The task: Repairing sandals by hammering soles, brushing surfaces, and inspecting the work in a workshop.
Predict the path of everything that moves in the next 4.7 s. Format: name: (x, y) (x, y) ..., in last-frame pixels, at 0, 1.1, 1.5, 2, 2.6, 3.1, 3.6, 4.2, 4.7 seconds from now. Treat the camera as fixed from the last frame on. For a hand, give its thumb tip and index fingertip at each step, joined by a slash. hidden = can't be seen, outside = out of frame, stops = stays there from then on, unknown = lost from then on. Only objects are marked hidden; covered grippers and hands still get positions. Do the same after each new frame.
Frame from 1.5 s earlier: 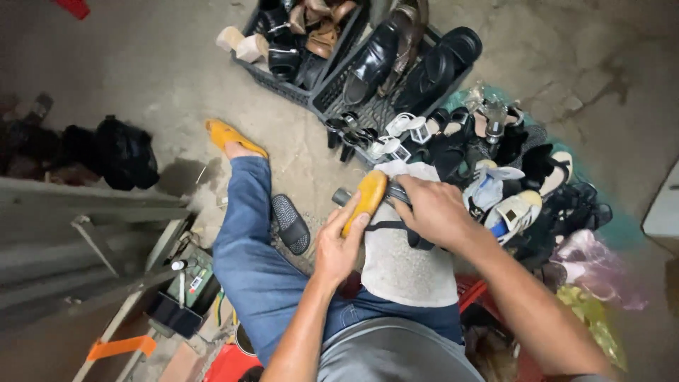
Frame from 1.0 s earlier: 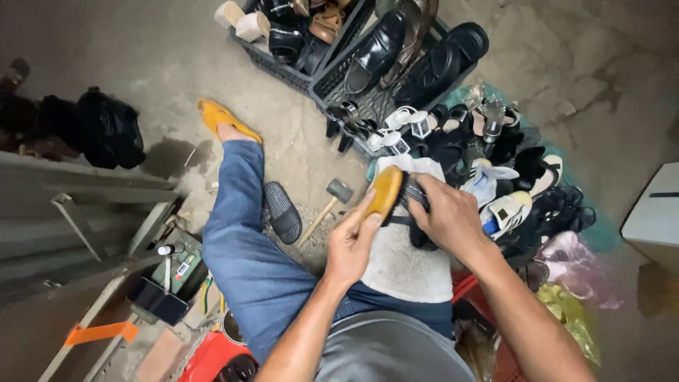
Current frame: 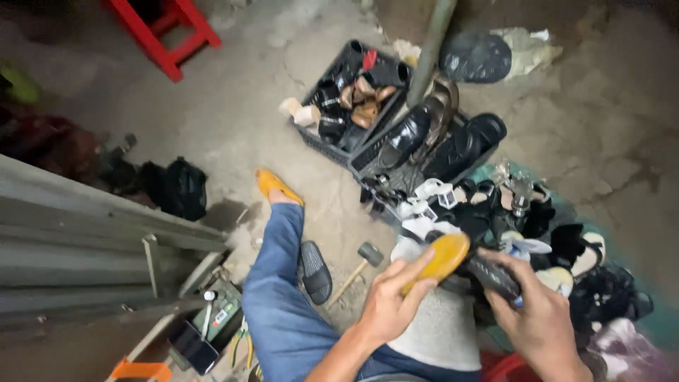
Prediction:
yellow wooden shoe brush: (439, 261) (427, 271) (450, 286) (414, 252) (413, 238) (410, 235) (417, 239) (420, 255) (432, 278)
black sandal with white stitching and heel strap: (485, 275) (465, 292) (476, 287) (474, 272) (471, 267) (462, 266) (454, 271) (455, 272) (443, 250)
left hand: (432, 290)/(431, 255) (417, 294)/(411, 262) (426, 303)/(427, 282) (404, 272)/(402, 248) (407, 259)/(408, 236) (407, 259)/(408, 235) (413, 261)/(411, 238) (415, 280)/(415, 253) (422, 302)/(421, 271)
right hand: (490, 291)/(491, 256) (491, 325)/(492, 286) (507, 321)/(506, 288) (514, 298)/(516, 277) (505, 286)/(505, 262) (496, 290)/(498, 266) (485, 292)/(486, 271) (485, 291)/(487, 268) (463, 302)/(475, 280)

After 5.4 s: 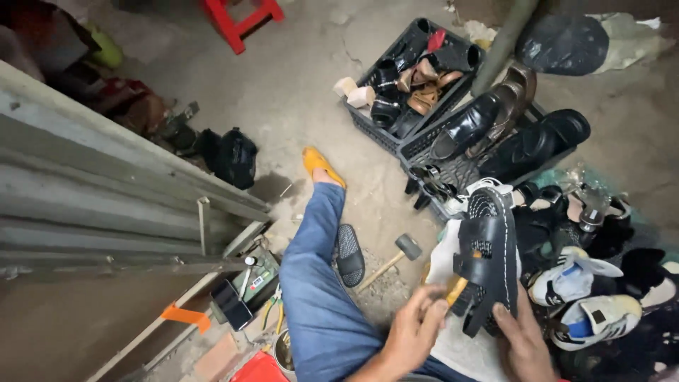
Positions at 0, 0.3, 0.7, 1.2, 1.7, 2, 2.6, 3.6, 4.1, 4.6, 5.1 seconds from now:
yellow wooden shoe brush: (458, 289) (451, 262) (453, 247) (464, 244) (471, 274) (476, 278) (461, 230) (466, 234) (419, 278) (441, 242) (443, 241)
black sandal with white stitching and heel strap: (488, 257) (467, 265) (465, 264) (473, 247) (528, 220) (520, 222) (469, 245) (477, 256) (514, 307) stops
left hand: (443, 305)/(446, 290) (437, 301)/(442, 276) (436, 287)/(438, 303) (435, 286)/(441, 260) (436, 303)/(443, 277) (445, 310)/(457, 296) (441, 274)/(439, 253) (447, 284)/(451, 264) (392, 310)/(400, 288) (423, 281)/(431, 277) (426, 278)/(434, 269)
right hand: (502, 301)/(501, 269) (484, 306)/(492, 277) (467, 312)/(478, 276) (468, 298)/(479, 267) (521, 269)/(527, 237) (514, 270)/(520, 240) (472, 289)/(474, 255) (490, 283)/(485, 257) (561, 313)/(532, 317) (571, 324)/(539, 342) (561, 306)/(540, 338)

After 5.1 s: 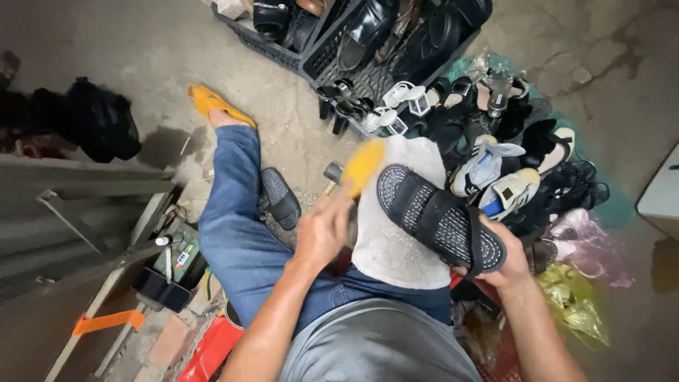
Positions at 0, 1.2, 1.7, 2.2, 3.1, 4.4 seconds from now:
yellow wooden shoe brush: (362, 168) (357, 216) (378, 208) (376, 236) (398, 233) (326, 224)
black sandal with white stitching and heel strap: (438, 220) (433, 215) (431, 220) (394, 195) (418, 167) (412, 165)
left hand: (351, 211)/(358, 199) (341, 251)/(347, 231) (357, 243)/(359, 220) (357, 267)/(363, 242) (381, 284)/(385, 250) (313, 277)/(306, 242)
right hand: (479, 203)/(464, 238) (475, 216)/(449, 236) (474, 222)/(443, 234) (419, 238)/(419, 206) (446, 211)/(444, 181) (439, 198)/(433, 165)

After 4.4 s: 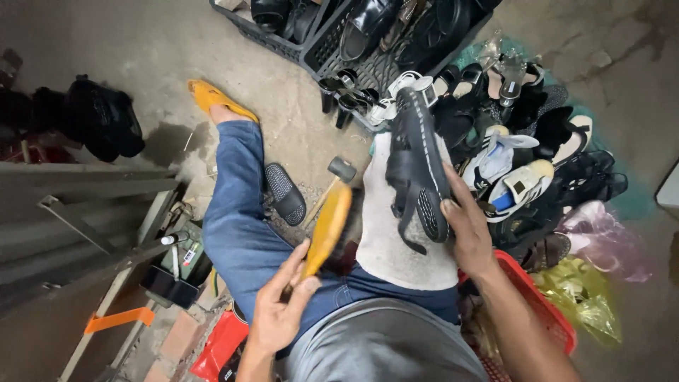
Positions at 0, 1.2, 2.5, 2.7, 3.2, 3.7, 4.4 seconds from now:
yellow wooden shoe brush: (329, 226) (430, 231) (428, 209) (361, 131) (369, 160) (357, 162) (221, 268)
black sandal with white stitching and heel strap: (418, 166) (407, 189) (415, 182) (432, 187) (426, 189) (425, 180) (262, 291)
left hand: (316, 281)/(308, 244) (378, 250)/(398, 236) (379, 234)/(400, 221) (348, 176)/(351, 149) (359, 196)/(359, 170) (356, 212)/(343, 178) (248, 323)/(202, 287)
right hand: (447, 201)/(440, 165) (455, 230)/(438, 208) (450, 235)/(458, 205) (458, 229)/(469, 201) (467, 229)/(473, 200) (441, 225)/(443, 212) (305, 310)/(290, 268)

